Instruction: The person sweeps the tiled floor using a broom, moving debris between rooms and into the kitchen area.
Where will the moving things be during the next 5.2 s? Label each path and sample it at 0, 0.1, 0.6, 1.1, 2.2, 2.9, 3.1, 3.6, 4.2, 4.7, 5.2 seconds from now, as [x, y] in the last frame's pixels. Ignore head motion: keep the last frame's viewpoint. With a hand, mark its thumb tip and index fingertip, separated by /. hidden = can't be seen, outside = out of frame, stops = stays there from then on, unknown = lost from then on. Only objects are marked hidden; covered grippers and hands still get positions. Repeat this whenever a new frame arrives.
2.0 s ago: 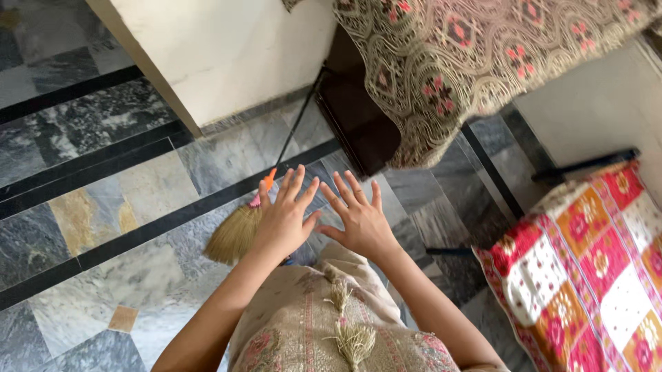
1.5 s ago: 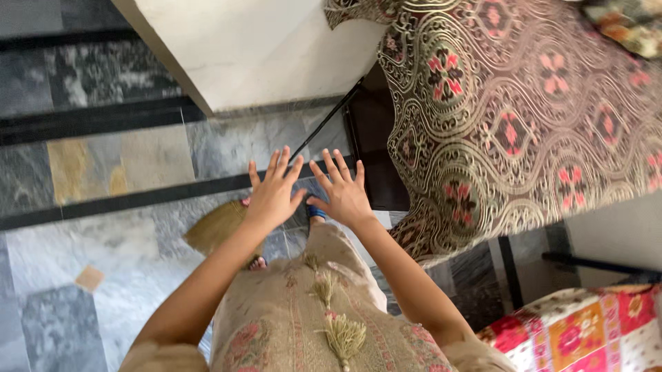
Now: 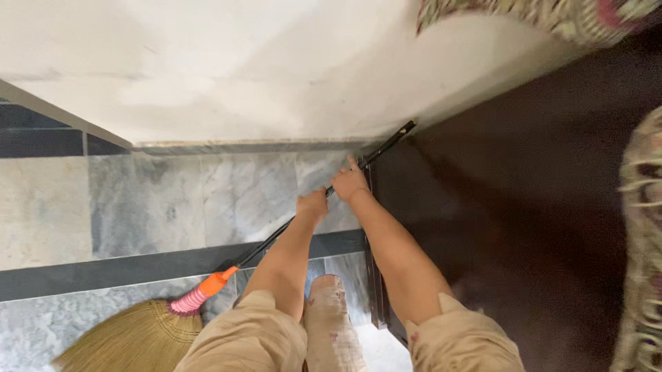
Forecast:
straw broom with black handle and orange collar: [219, 280] [217, 281] [130, 370] outside hidden hidden hidden outside hidden hidden hidden
left hand: [324, 202]/[322, 197] [317, 200]/[316, 195] [154, 291]/[148, 286] unknown
right hand: [340, 184]/[337, 185] [334, 179]/[334, 179] [115, 295]/[133, 283] unknown

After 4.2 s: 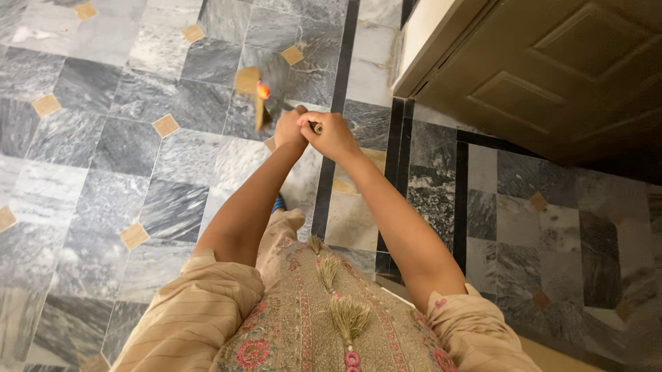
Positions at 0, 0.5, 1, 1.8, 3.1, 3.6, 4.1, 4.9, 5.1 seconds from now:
straw broom with black handle and orange collar: [265, 92] [384, 59] [336, 47] outside outside outside outside outside outside
left hand: [310, 121]/[305, 119] [380, 95]/[381, 89] [351, 75]/[348, 78] [358, 7]/[355, 8] outside outside outside outside outside
right hand: [302, 124]/[299, 121] [363, 85]/[364, 86] [341, 49]/[339, 48] outside outside outside outside outside outside

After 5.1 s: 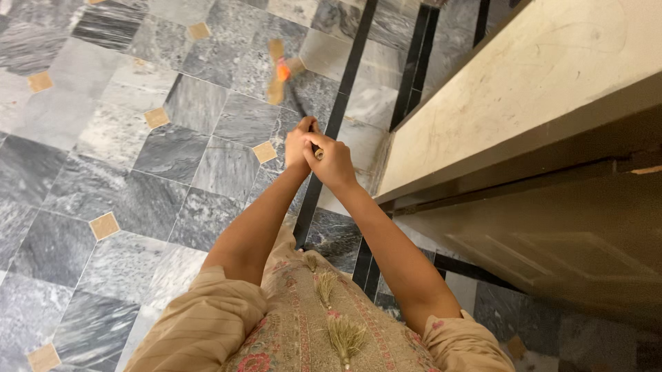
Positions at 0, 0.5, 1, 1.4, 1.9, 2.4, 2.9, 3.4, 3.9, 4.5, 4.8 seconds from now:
straw broom with black handle and orange collar: [284, 73] [359, 90] [264, 22] outside outside outside outside outside outside outside outside
left hand: [316, 124]/[313, 122] [361, 125]/[360, 120] [302, 70]/[298, 67] [320, 11]/[321, 3] [353, 32]/[355, 28] [327, 16]/[325, 19] outside [359, 3]/[358, 4] outside outside outside
right hand: [305, 143]/[305, 135] [347, 108]/[348, 105] [290, 48]/[288, 46] outside outside outside outside outside outside outside outside

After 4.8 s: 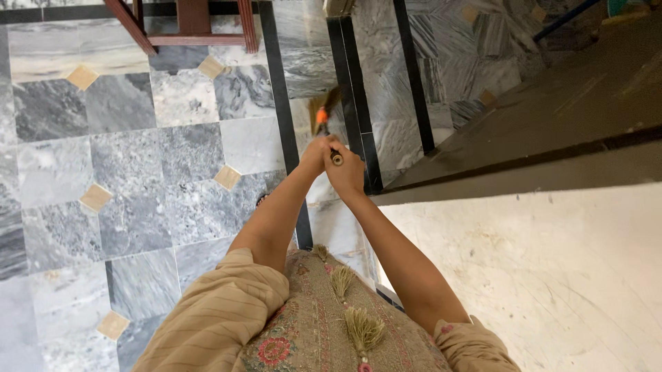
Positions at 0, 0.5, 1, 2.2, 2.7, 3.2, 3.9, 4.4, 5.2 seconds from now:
straw broom with black handle and orange collar: [322, 117] [237, 76] [230, 9] outside [228, 12] [103, 48] [78, 63] outside outside
left hand: [339, 153]/[339, 145] [283, 112]/[281, 108] [296, 39]/[292, 51] [326, 3]/[324, 0] [262, 15]/[263, 23] [189, 42]/[187, 49] [145, 70]/[143, 70] [58, 130]/[61, 137] [33, 88]/[25, 86]
right hand: [323, 145]/[328, 145] [266, 102]/[273, 104] [279, 14]/[287, 32] outside outside [188, 11]/[193, 18] [109, 58]/[125, 57] [28, 121]/[36, 121] outside

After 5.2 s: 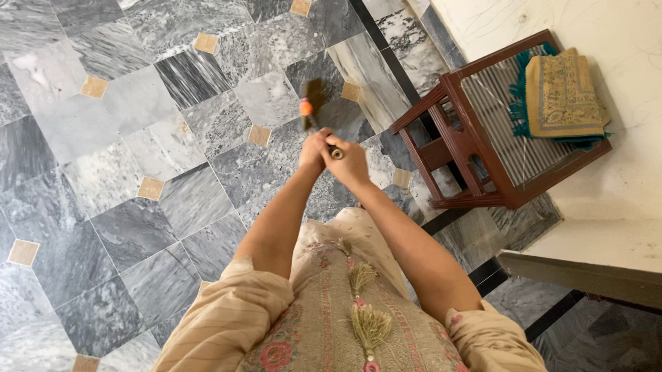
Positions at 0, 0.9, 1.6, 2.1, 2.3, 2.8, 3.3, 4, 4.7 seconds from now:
straw broom with black handle and orange collar: [307, 109] outside [409, 28] outside outside outside outside outside outside
left hand: [332, 143]/[332, 135] [379, 53]/[377, 47] [408, 56]/[409, 48] outside/[400, 1] outside outside outside outside outside
right hand: [316, 143]/[325, 144] [377, 44]/[383, 51] [430, 11]/[430, 22] outside outside outside outside outside outside

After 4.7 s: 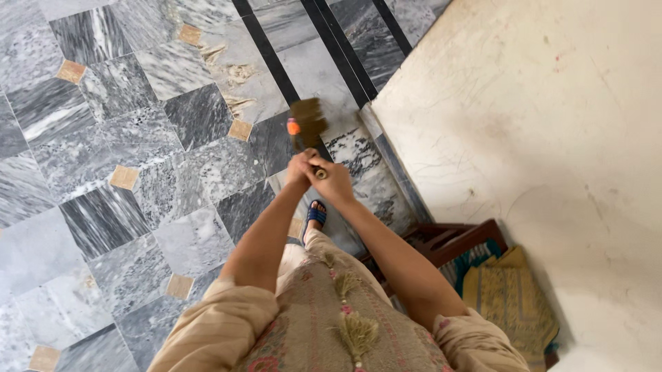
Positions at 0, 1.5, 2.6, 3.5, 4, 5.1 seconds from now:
straw broom with black handle and orange collar: [294, 128] [311, 69] outside outside outside outside
left hand: [319, 163]/[316, 160] [333, 101]/[330, 101] [388, 38]/[390, 33] outside outside outside
right hand: [301, 166]/[308, 161] [328, 95]/[333, 96] outside/[386, 14] outside outside outside

